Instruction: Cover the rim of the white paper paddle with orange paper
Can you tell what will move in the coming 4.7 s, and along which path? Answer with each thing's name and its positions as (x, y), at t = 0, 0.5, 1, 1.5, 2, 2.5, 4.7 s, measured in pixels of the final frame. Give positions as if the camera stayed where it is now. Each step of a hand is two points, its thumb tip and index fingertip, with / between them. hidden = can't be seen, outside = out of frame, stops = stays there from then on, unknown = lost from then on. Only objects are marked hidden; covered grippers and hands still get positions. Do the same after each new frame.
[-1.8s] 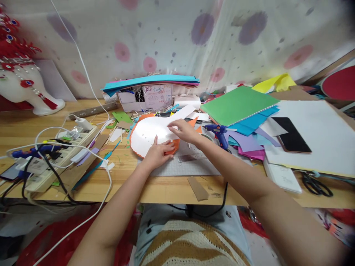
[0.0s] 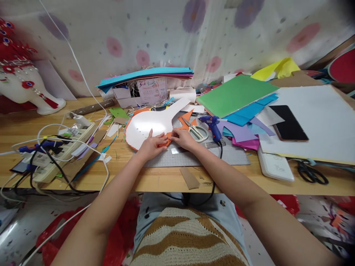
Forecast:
white-handled scissors: (195, 131) (195, 131) (195, 131) (195, 131) (195, 131) (195, 131) (177, 129)
left hand: (165, 146)/(169, 143) (165, 144)/(169, 144) (165, 144)/(169, 144) (165, 144)/(169, 143) (165, 143)/(169, 143) (164, 143)/(169, 142) (133, 132)/(132, 126)

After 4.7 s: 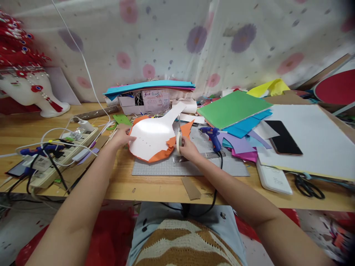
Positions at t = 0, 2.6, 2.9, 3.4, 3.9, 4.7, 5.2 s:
white paper paddle with orange rim: (153, 136) (162, 143) (162, 144) (160, 146) stops
white-handled scissors: (180, 137) (193, 140) (194, 141) (193, 143) (192, 144) (188, 142) (189, 141)
left hand: (137, 139)/(136, 132) (176, 127)/(178, 130) (175, 128)/(178, 130) (176, 131)/(177, 133) stops
right hand: (175, 146)/(176, 142) (193, 143)/(200, 141) (193, 143)/(199, 141) (193, 146)/(199, 143) (191, 146)/(197, 145) (187, 144)/(194, 140) (188, 143)/(194, 141)

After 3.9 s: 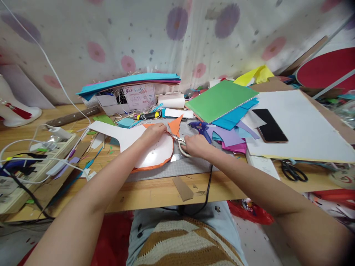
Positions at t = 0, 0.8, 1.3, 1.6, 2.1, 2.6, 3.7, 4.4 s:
white paper paddle with orange rim: (149, 149) (147, 151) (147, 150) (144, 153) (143, 154) (143, 154) (140, 158) (140, 158)
white-handled scissors: (181, 143) (177, 140) (178, 139) (178, 141) (172, 139) (172, 139) (170, 143) (174, 144)
left hand: (165, 131)/(166, 133) (163, 131)/(164, 133) (165, 132)/(163, 133) (162, 134)/(162, 135) (160, 136)/(161, 137) (155, 134)/(158, 132) (158, 137)/(159, 139) (153, 135)/(154, 134)
right hand: (181, 144)/(187, 142) (176, 143)/(183, 138) (177, 141)/(184, 138) (178, 143)/(184, 139) (172, 142)/(179, 138) (172, 141)/(178, 137) (170, 144)/(175, 140) (172, 143)/(178, 139)

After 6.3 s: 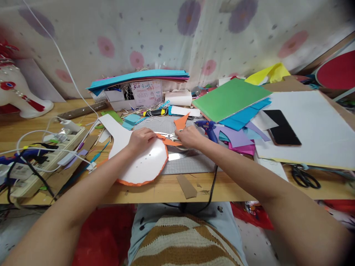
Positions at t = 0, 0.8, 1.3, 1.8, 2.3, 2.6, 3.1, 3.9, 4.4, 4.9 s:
white-handled scissors: (172, 137) (169, 139) (166, 139) (167, 140) (161, 137) (159, 136) (158, 135) (157, 133) (169, 133) (170, 134)
orange paper offcut strip: (169, 141) (163, 143) (161, 141) (160, 142) (153, 134) (149, 132) (147, 121) (142, 117) (112, 140) (78, 166)
left hand: (154, 136)/(156, 137) (141, 128)/(141, 125) (140, 127)/(139, 124) (155, 140)/(153, 134) (150, 131)/(152, 132) (150, 128)/(151, 129) (147, 124)/(147, 125) (145, 119)/(146, 120) unknown
right hand: (178, 139)/(179, 136) (172, 144)/(176, 138) (173, 142)/(177, 138) (171, 143)/(176, 137) (164, 140)/(169, 134) (165, 139)/(169, 134) (167, 138)/(172, 132) (165, 135)/(170, 130) (172, 136)/(176, 135) (172, 135)/(177, 135)

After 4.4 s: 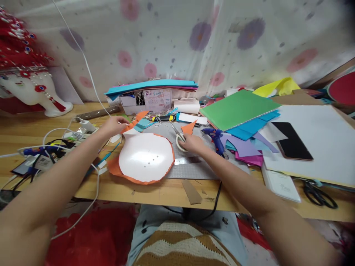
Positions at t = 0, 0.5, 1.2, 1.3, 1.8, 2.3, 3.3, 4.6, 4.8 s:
white paper paddle with orange rim: (146, 157) (146, 157) (148, 158) (147, 157) (147, 156) (151, 149) (169, 156) stops
white-handled scissors: (179, 137) (180, 137) (189, 137) (187, 134) (190, 140) stops
blue hot glue gun: (215, 137) (215, 137) (215, 137) (215, 137) (215, 137) (215, 137) (214, 135) (183, 129) (182, 128)
orange paper offcut strip: (132, 139) (103, 159) stops
right hand: (179, 141)/(183, 140) (180, 140)/(184, 140) (187, 139)/(190, 136) (182, 140)/(183, 138) (170, 143)/(168, 141) (173, 133)/(171, 129) (210, 140)/(218, 138) (179, 134)/(185, 134) (178, 133)/(182, 130)

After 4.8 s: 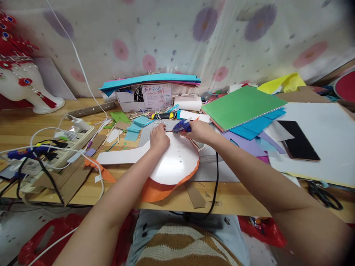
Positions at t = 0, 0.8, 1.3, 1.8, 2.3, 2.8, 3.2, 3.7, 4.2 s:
blue hot glue gun: (184, 127) (180, 127) (177, 128) (182, 127) (204, 122) (209, 128) (183, 130) (185, 131) (202, 128)
left hand: (162, 136)/(166, 128) (162, 136)/(165, 127) (162, 136)/(164, 127) (162, 137)/(165, 127) (162, 137)/(168, 126) (178, 138)/(169, 125) stops
right hand: (180, 133)/(184, 129) (177, 133)/(181, 130) (175, 133)/(178, 130) (180, 133)/(184, 129) (197, 127)/(200, 130) (202, 131)/(203, 132) (178, 135)/(187, 133) (181, 135)/(188, 135) (196, 132)/(198, 133)

